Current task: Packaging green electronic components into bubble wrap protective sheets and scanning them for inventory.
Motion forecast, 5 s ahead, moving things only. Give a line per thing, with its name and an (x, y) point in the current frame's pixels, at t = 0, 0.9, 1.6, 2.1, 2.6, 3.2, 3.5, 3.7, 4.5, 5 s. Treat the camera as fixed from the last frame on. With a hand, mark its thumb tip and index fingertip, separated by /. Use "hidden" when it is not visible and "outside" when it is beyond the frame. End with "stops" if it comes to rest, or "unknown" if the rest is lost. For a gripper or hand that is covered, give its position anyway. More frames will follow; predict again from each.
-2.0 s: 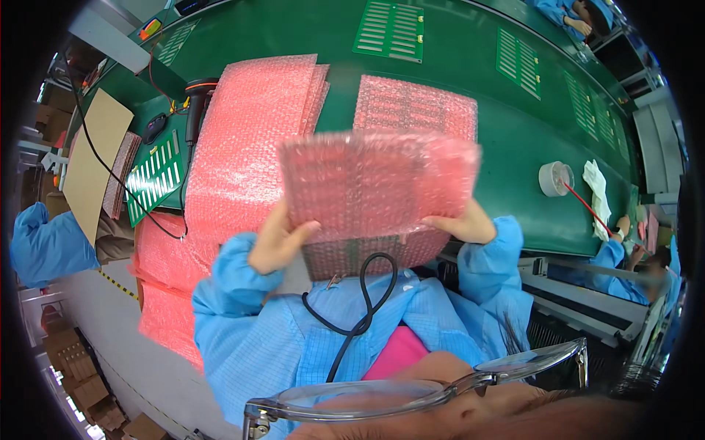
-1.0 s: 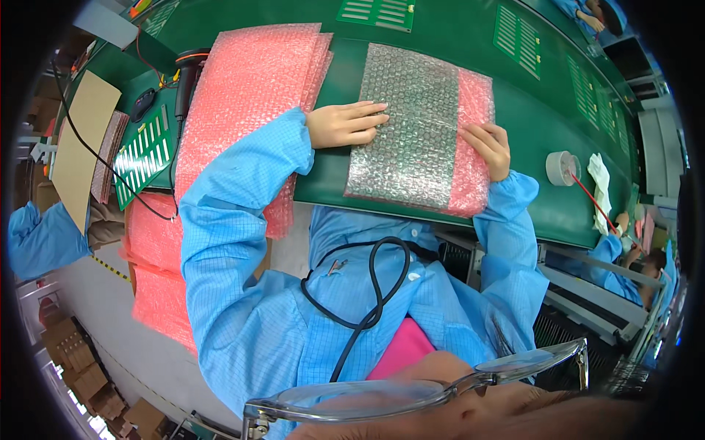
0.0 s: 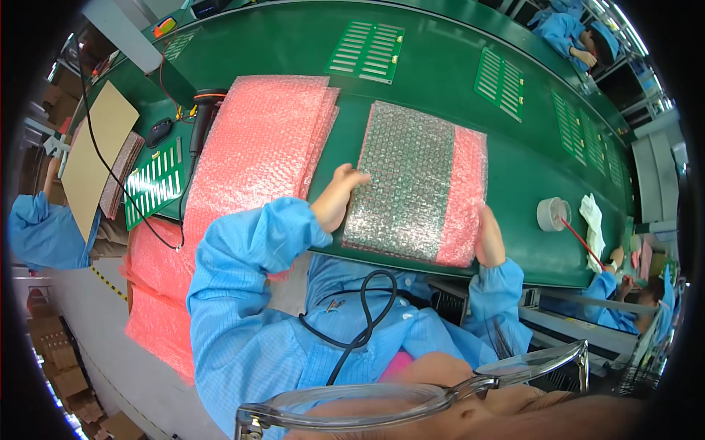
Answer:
bubble-wrapped circuit board: (416, 184) (320, 183) (78, 199) (121, 162) (115, 162) stops
stack of bubble-wrapped circuit boards: (414, 189) (299, 204) (82, 202) (124, 166) hidden hidden hidden hidden hidden hidden
black and orange barcode scanner: (204, 115) (204, 115) (204, 115) (204, 115) (204, 115) (204, 115) (212, 99) (203, 107) (294, 20) (398, 19)
pink bubble wrap bag: (262, 154) (262, 154) (262, 154) (262, 154) (248, 166) (333, 178) (382, 183) (391, 179) (414, 147) (410, 157)
left hand: (369, 177)/(364, 166) (253, 241)/(242, 205) (75, 218)/(78, 216) (105, 184)/(105, 186) (281, 214)/(269, 189) (304, 198)/(305, 186) (233, 107)/(217, 100) (209, 127)/(192, 123) (292, 32)/(280, 26) (390, 31)/(381, 18)
right hand: (480, 205)/(475, 199) (400, 206)/(395, 179) (340, 252)/(310, 230) (339, 253)/(312, 233) (319, 259)/(305, 230) (377, 159)/(372, 141) (430, 171)/(431, 162) (444, 167)/(446, 156) (448, 179)/(452, 171) (441, 191)/(442, 183)

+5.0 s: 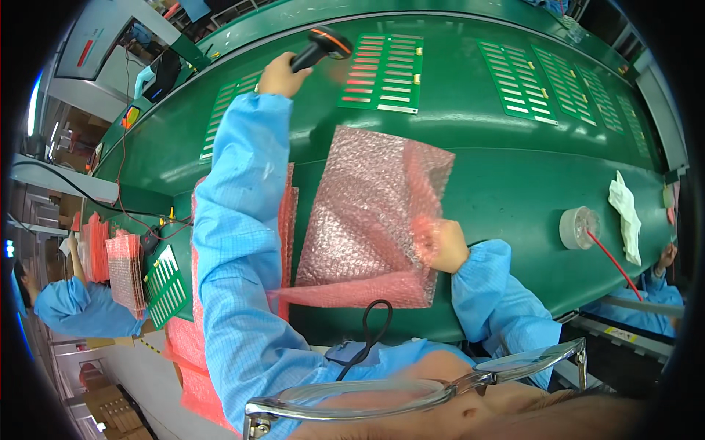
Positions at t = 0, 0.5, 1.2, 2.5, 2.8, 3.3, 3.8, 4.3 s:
black and orange barcode scanner: (319, 47) (357, 36) (472, 33) (546, 48) (597, 111) (500, 18) (176, 212) (186, 223)
pink bubble wrap bag: (372, 218) (369, 229) (382, 287) (398, 282) (403, 291) (363, 235) (372, 249) (378, 236)
green slotted circuit board: (382, 73) (382, 73) (382, 73) (382, 73) (382, 73) (382, 73) (382, 73) (443, 72)
left hand: (310, 70)/(296, 58) (349, 52)/(336, 41) (466, 46)/(457, 29) (541, 60)/(532, 47) (589, 114)/(586, 103) (482, 17)/outside (174, 238)/(159, 227) (391, 292)/(384, 267)
right hand: (419, 243)/(418, 233) (416, 246)/(411, 225) (399, 225)/(399, 232) (424, 200)/(424, 201) (423, 207)/(422, 206) (396, 228)/(395, 216) (476, 150)/(475, 142) (473, 84)/(479, 86)

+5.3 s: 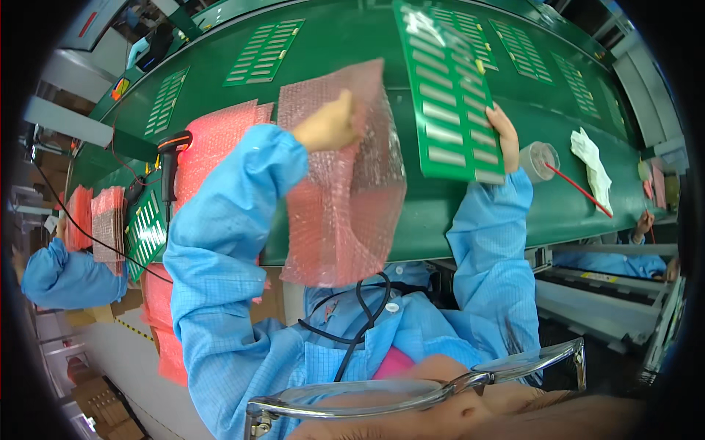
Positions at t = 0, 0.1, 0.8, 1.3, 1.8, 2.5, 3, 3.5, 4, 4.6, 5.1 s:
pink bubble wrap bag: (342, 176) (337, 166) (366, 160) (357, 168) (374, 171) (375, 177) (365, 182) stops
green slotted circuit board: (452, 97) (447, 136) (374, 149) (346, 187) (361, 197) (364, 202) (353, 195) stops
pink bubble wrap bag: (215, 143) (215, 143) (215, 143) (215, 143) (215, 143) (215, 143) (215, 143) (208, 180) (202, 177) (189, 178) (269, 179)
green slotted circuit board: (470, 38) (470, 38) (470, 38) (470, 38) (470, 38) (470, 38) (470, 38) (470, 38) (401, 33) (403, 31) (431, 167)
left hand: (357, 126)/(352, 123) (342, 110)/(342, 107) (395, 145)/(392, 112) (333, 135)/(317, 112) (312, 208)/(296, 182) (318, 132)/(324, 126) (294, 185)/(314, 184) (240, 186)/(227, 173) (201, 181)/(201, 180) (106, 139)/(115, 122) (254, 137)/(241, 121)
right hand: (490, 111)/(476, 99) (493, 139)/(479, 126) (402, 135)/(399, 121) (384, 199)/(380, 188) (430, 141)/(429, 142) (413, 116)/(408, 108) (400, 114)/(384, 101) (397, 64)/(402, 63) (416, 49)/(427, 50) outside (438, 100)/(439, 85)

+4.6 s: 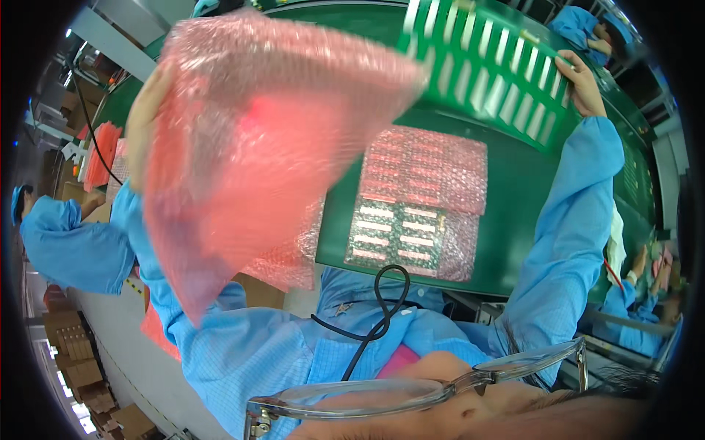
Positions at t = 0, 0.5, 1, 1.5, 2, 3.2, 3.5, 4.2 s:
pink bubble wrap bag: (259, 148) (326, 166) (319, 146) (392, 163) (378, 173) (411, 193) (409, 193) (410, 203)
green slotted circuit board: (488, 68) (478, 205) (474, 203) (510, 215) (472, 232) (382, 206) (386, 197) (386, 209)
left hand: (176, 74)/(191, 59) (321, 125)/(311, 105) (345, 172)/(339, 163) (433, 156)/(424, 157) (407, 153)/(424, 123) (423, 161)/(431, 137) (355, 142)/(351, 138) (363, 173)/(373, 173)
right hand: (554, 59)/(551, 57) (504, 144)/(508, 130) (518, 229)/(515, 226) (544, 235)/(543, 219) (516, 215)/(507, 201) (413, 221)/(409, 207) (417, 218)/(415, 209) (429, 245)/(425, 228)

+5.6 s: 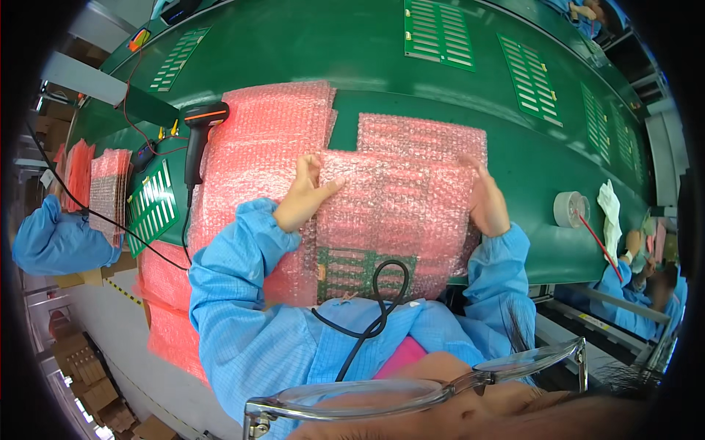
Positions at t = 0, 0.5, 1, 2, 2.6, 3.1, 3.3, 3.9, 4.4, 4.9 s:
black and orange barcode scanner: (199, 134) (199, 134) (199, 134) (199, 134) (312, 33) (341, 38) (302, 39) (179, 150) (215, 77) outside
pink bubble wrap bag: (394, 225) (377, 237) (411, 165) (397, 188) stops
green slotted circuit board: (372, 242) (363, 251) (386, 164) (387, 189) stops
green slotted circuit board: (438, 33) (438, 33) (438, 33) (438, 33) (438, 33) (438, 33) (438, 33) (337, 18) outside (535, 130)
left hand: (337, 180)/(327, 164) (340, 247)/(333, 208) (319, 151)/(348, 136) (278, 147)/(262, 126) (299, 57)/(291, 32) (324, 55)/(323, 34) (285, 60)/(283, 37) (183, 166)/(167, 158) (212, 100)/(193, 86) (391, 13)/outside
right hand: (471, 179)/(467, 154) (429, 254)/(429, 232) (510, 174)/(508, 148) (481, 138)/(467, 124) (392, 66)/(404, 51) (385, 66)/(393, 51) (369, 61)/(382, 45) (327, 43)/(340, 36) (387, 2)/(392, 3) (543, 196)/(548, 196)

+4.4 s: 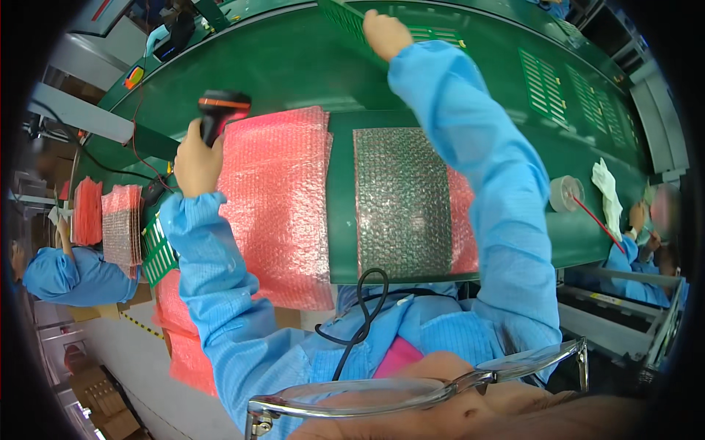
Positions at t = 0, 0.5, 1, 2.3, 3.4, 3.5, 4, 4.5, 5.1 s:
black and orange barcode scanner: (219, 113) (388, 15) (406, 21) (194, 172) stops
green slotted circuit board: (352, 27) (535, 128) (477, 158) (499, 180) (500, 204) (481, 194) (425, 210) (474, 157) (481, 271)
pink bubble wrap bag: (273, 203) (273, 203) (273, 203) (272, 202) (399, 179) (394, 190) (403, 256) (359, 241) (397, 232)
left hand: (219, 136)/(199, 123) (378, 34)/(373, 17) (400, 36)/(393, 24) (307, 227)/(292, 214) (407, 184)/(416, 174) (427, 212)/(439, 189) (362, 184)/(361, 158) (362, 153)/(377, 125) (414, 193)/(447, 148)
right hand: (374, 24)/(378, 24) (545, 190)/(550, 189) (469, 234)/(475, 230) (526, 195)/(518, 183) (500, 208)/(494, 184) (489, 203)/(482, 180) (489, 193)/(485, 186) (528, 151)/(525, 135) (505, 211)/(495, 193)

